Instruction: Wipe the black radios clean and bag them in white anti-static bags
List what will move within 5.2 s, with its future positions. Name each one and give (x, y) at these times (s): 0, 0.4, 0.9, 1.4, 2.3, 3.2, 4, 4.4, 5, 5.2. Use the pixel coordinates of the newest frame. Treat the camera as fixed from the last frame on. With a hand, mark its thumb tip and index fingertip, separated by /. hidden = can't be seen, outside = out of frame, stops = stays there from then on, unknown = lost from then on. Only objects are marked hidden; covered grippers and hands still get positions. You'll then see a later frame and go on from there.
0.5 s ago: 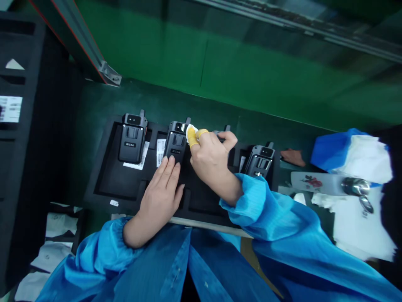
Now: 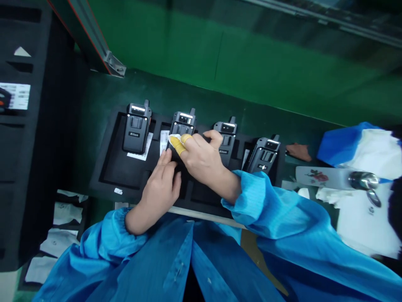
black radio: (181, 133) (181, 133) (185, 134) (197, 180) (181, 129) stops
small white wiping cloth: (174, 139) (208, 144) (235, 154) (285, 147) (172, 137) (133, 106) (151, 109) (133, 113) (143, 111) (144, 101)
left hand: (175, 173)/(179, 164) (179, 164)/(173, 144) (179, 152)/(168, 121) (182, 206)/(158, 174) (173, 171)/(176, 161) (142, 163)/(137, 150) stops
right hand: (182, 148)/(180, 154) (222, 152)/(213, 158) (253, 167)/(235, 160) (295, 163)/(277, 153) (180, 141)/(177, 149) (139, 104)/(142, 116) (160, 107)/(160, 120) (141, 113)/(147, 126) (151, 113)/(154, 128) (151, 105)/(152, 116)

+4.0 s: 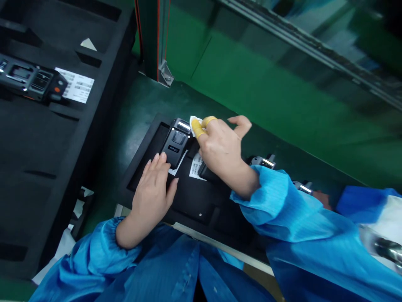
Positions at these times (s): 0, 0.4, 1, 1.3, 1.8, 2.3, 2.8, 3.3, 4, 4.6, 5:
small white wiping cloth: (195, 124) (176, 124) (186, 124) (191, 115) (206, 130) (191, 148) (178, 153) (175, 153) (172, 153) (176, 159) (169, 153)
left hand: (173, 179)/(173, 164) (173, 179)/(173, 164) (173, 178)/(173, 164) (173, 178)/(173, 164) (173, 178)/(172, 165) (174, 178)/(172, 167) (172, 178)/(172, 167) (172, 178)/(171, 165) (153, 177)/(157, 165) (155, 176)/(163, 162) (148, 177)/(154, 165)
right hand: (208, 126)/(198, 137) (187, 128)/(184, 140) (196, 130)/(190, 143) (199, 122)/(192, 131) (213, 136)/(204, 144) (196, 152)/(191, 160) (186, 160)/(182, 163) unknown

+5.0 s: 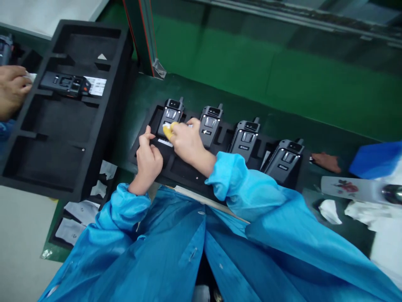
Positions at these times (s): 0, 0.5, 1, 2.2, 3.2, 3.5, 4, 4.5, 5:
small white wiping cloth: (166, 128) (333, 157) hidden hidden hidden hidden hidden (369, 234) hidden
small white wiping cloth: (330, 211) (332, 211) (334, 211) (353, 159) (309, 148) (306, 163) (333, 177) (290, 149) (249, 124)
left hand: (152, 147)/(155, 136) (155, 147)/(156, 136) (265, 195)/(272, 198) (272, 193)/(284, 186) (272, 192)/(280, 186) (272, 194)/(281, 187) (274, 194)/(279, 187) (253, 183)/(258, 174) (244, 178)/(249, 168)
right hand: (171, 132)/(167, 138) (314, 161)/(294, 149) (341, 236)/(318, 221) (379, 174)/(342, 168) (319, 157)/(296, 165) (315, 172)/(293, 174) (341, 191)/(311, 188) unknown

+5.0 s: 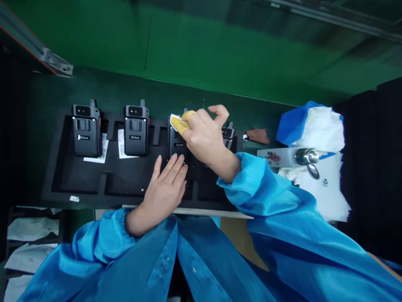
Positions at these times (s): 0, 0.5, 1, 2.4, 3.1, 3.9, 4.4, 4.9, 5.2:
small white wiping cloth: (174, 121) (175, 116) (194, 123) (185, 121) (150, 113) (147, 131) (149, 122) (91, 115) (106, 105)
left hand: (183, 178)/(187, 166) (184, 178)/(187, 166) (184, 179)/(189, 167) (167, 180)/(172, 165) (139, 169)/(143, 156) (139, 171)/(140, 156) (128, 172)/(129, 157) (101, 169)/(97, 156) (100, 170)/(99, 154)
right hand: (183, 124)/(179, 127) (184, 122)/(180, 127) (201, 128)/(197, 136) (194, 127)/(186, 126) (155, 115)/(154, 122) (152, 135)/(153, 137) (154, 125)/(153, 128) (91, 114)/(105, 123) (105, 105)/(116, 114)

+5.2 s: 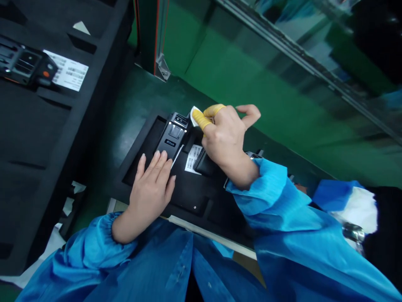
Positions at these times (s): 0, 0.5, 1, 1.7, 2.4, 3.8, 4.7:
black radio: (172, 138) (172, 138) (172, 138) (173, 134) (172, 121) (175, 126) (175, 126)
black radio: (207, 162) (207, 162) (207, 162) (207, 162) (207, 162) (212, 149) (222, 144)
black radio: (252, 159) (252, 159) (252, 159) (252, 159) (252, 159) (318, 247) (252, 163)
black radio: (282, 186) (282, 186) (282, 186) (279, 193) (295, 190) (300, 193) (300, 193)
small white wiping cloth: (195, 116) (173, 143) (368, 219) (295, 225) stops
left hand: (171, 176)/(174, 160) (170, 175)/(172, 160) (173, 176)/(176, 155) (177, 157)/(157, 128) (149, 130)/(166, 128) (214, 166)/(200, 137) (202, 148)/(204, 148)
right hand: (202, 118)/(196, 126) (181, 150)/(179, 156) (382, 241)/(379, 218) (254, 204)/(281, 196) (280, 205)/(276, 189) (305, 290)/(336, 249) (245, 178)/(241, 168)

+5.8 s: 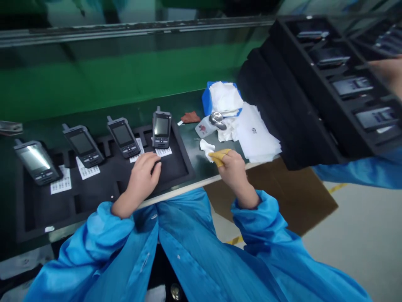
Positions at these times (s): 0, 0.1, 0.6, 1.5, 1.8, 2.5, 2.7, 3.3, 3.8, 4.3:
small white wiping cloth: (207, 149) (202, 143) (155, 119) (148, 128) (117, 125) (128, 143) (132, 134) (81, 135) (86, 136) (95, 131)
left hand: (158, 162)/(159, 158) (160, 160)/(161, 154) (162, 163)/(165, 157) (155, 168)/(155, 162) (147, 172)/(140, 161) (144, 173)/(140, 161) (144, 173)/(140, 160) (114, 176)/(107, 167) stops
right hand: (216, 157)/(209, 156) (206, 148)/(199, 143) (159, 122)/(156, 128) (153, 127)/(145, 132) (119, 127)/(120, 132) (127, 137)/(125, 141) (134, 134)/(129, 138) (77, 136)/(84, 142) (82, 144)/(88, 146) (89, 134)/(90, 137)

